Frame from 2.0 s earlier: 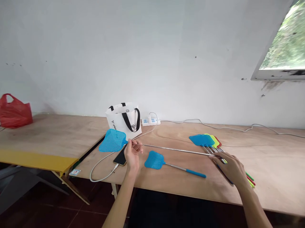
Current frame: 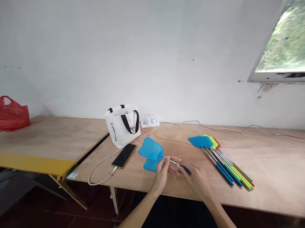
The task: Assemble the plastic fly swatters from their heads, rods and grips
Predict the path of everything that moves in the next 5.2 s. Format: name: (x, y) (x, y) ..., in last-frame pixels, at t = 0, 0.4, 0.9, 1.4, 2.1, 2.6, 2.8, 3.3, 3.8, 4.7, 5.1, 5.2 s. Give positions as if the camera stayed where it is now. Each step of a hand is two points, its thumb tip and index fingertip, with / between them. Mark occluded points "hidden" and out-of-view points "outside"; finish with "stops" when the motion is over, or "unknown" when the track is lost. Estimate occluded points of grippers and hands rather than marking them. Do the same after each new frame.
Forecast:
blue telescopic fly swatter: (165, 158) (160, 152) (159, 151) (165, 163) (158, 152) (161, 153) (166, 164) (168, 158) (169, 159) stops
blue telescopic fly swatter: (173, 168) (173, 168) (173, 168) (173, 168) (173, 168) (173, 168) (173, 168) (173, 168) (173, 168) (170, 159) (161, 155) (160, 152)
left hand: (170, 156)/(176, 159) (150, 146)/(154, 150) (129, 141)/(136, 147) (173, 160)/(181, 161) (140, 142)/(143, 150) (146, 145)/(153, 149) (170, 158)/(178, 160) (170, 155)/(176, 156) (190, 183)/(192, 188) (173, 159)/(178, 157) (156, 149)/(161, 155) (146, 144)/(149, 150)
right hand: (179, 166)/(177, 168) (193, 161)/(192, 164) (209, 162)/(208, 163) (184, 167)/(180, 170) (196, 161)/(196, 165) (200, 163)/(198, 167) (184, 168)/(181, 170) (189, 162)/(186, 160) (186, 163)/(181, 161) (185, 165)/(183, 164) (185, 164)/(182, 165) (192, 162)/(190, 163)

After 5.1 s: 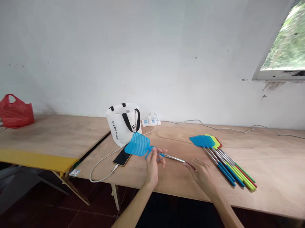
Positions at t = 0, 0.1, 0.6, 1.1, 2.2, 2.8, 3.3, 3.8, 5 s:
blue telescopic fly swatter: (162, 154) (161, 151) (152, 151) (166, 158) (156, 149) (166, 159) (159, 153) (158, 150) (169, 163)
left hand: (157, 148)/(161, 154) (147, 143)/(150, 149) (122, 139)/(130, 145) (172, 158)/(180, 161) (124, 138)/(130, 143) (174, 159)/(182, 159) (152, 147)/(158, 152) (130, 139)/(138, 144) (184, 170)/(182, 182)
right hand: (186, 163)/(182, 164) (193, 161)/(191, 163) (202, 162)/(202, 166) (179, 166)/(174, 166) (206, 161)/(205, 160) (181, 167)/(177, 168) (187, 163)/(186, 166) (202, 160)/(200, 161) (181, 167)/(176, 166)

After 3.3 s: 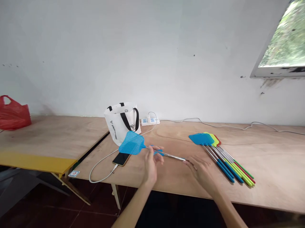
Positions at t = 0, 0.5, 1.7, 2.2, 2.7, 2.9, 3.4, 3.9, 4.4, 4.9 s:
blue telescopic fly swatter: (159, 152) (157, 149) (168, 162) stops
left hand: (151, 146)/(158, 151) (129, 139)/(137, 144) (184, 168)/(182, 180) (180, 169)/(178, 176) (180, 169)/(178, 176) (178, 168)/(177, 174) stops
right hand: (187, 161)/(186, 165) (201, 158)/(200, 159) (181, 166)/(176, 165) (181, 166)/(175, 163) (183, 166)/(175, 160) (181, 165)/(177, 162) (180, 167)/(179, 169) stops

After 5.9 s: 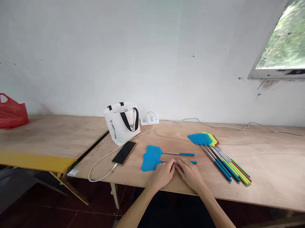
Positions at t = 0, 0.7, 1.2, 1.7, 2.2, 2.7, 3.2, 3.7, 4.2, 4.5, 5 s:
blue telescopic fly swatter: (170, 153) (172, 155) (202, 151) hidden hidden hidden hidden hidden hidden hidden hidden
blue telescopic fly swatter: (169, 161) (171, 158) (199, 152) hidden hidden hidden hidden hidden hidden hidden hidden
right hand: (177, 165)/(177, 167) (182, 162)/(180, 162) (206, 157)/(205, 157) (207, 157)/(203, 151) (202, 158)/(200, 154) (206, 158)/(205, 155) (207, 158)/(205, 154) (205, 158)/(203, 155) (185, 162)/(182, 156) stops

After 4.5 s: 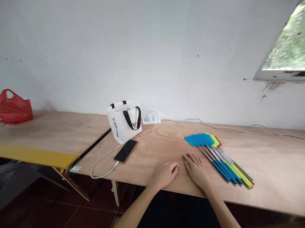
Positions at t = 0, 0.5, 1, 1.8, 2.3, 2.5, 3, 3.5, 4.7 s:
stack of blue swatter heads: (197, 140) (197, 140) (197, 140) (197, 140) (196, 140) (196, 140) (196, 140) (195, 141) (170, 161)
bundle of metal rods with blue grips: (218, 163) (218, 163) (218, 163) (216, 162) (215, 162) (215, 162) (215, 162) (214, 162) (196, 168)
left hand: (177, 168)/(180, 171) (177, 168)/(180, 171) (177, 168)/(180, 171) (176, 168)/(180, 172) (177, 168)/(181, 171) (177, 168)/(181, 172) (177, 168)/(181, 172) (177, 168)/(180, 172) (166, 154)/(181, 152)
right hand: (187, 162)/(183, 156) (186, 162)/(183, 156) (187, 162)/(183, 156) (212, 161)/(209, 154) (210, 160)/(209, 154) (210, 160)/(209, 154) (209, 159)/(209, 154) (213, 162)/(208, 153) (188, 168)/(179, 159)

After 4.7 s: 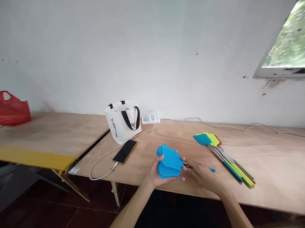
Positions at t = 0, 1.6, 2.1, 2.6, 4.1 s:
stack of blue swatter heads: (170, 161) (161, 192) (164, 207) hidden (85, 180)
bundle of metal rods with blue grips: (195, 168) (202, 193) (220, 205) (214, 197) (236, 163)
left hand: (165, 154)/(181, 152) (149, 178)/(171, 168) (141, 212)/(173, 187) unknown
right hand: (188, 168)/(179, 159) (183, 191)/(178, 195) (195, 207)/(198, 219) (215, 197)/(216, 207) (241, 170)/(237, 170)

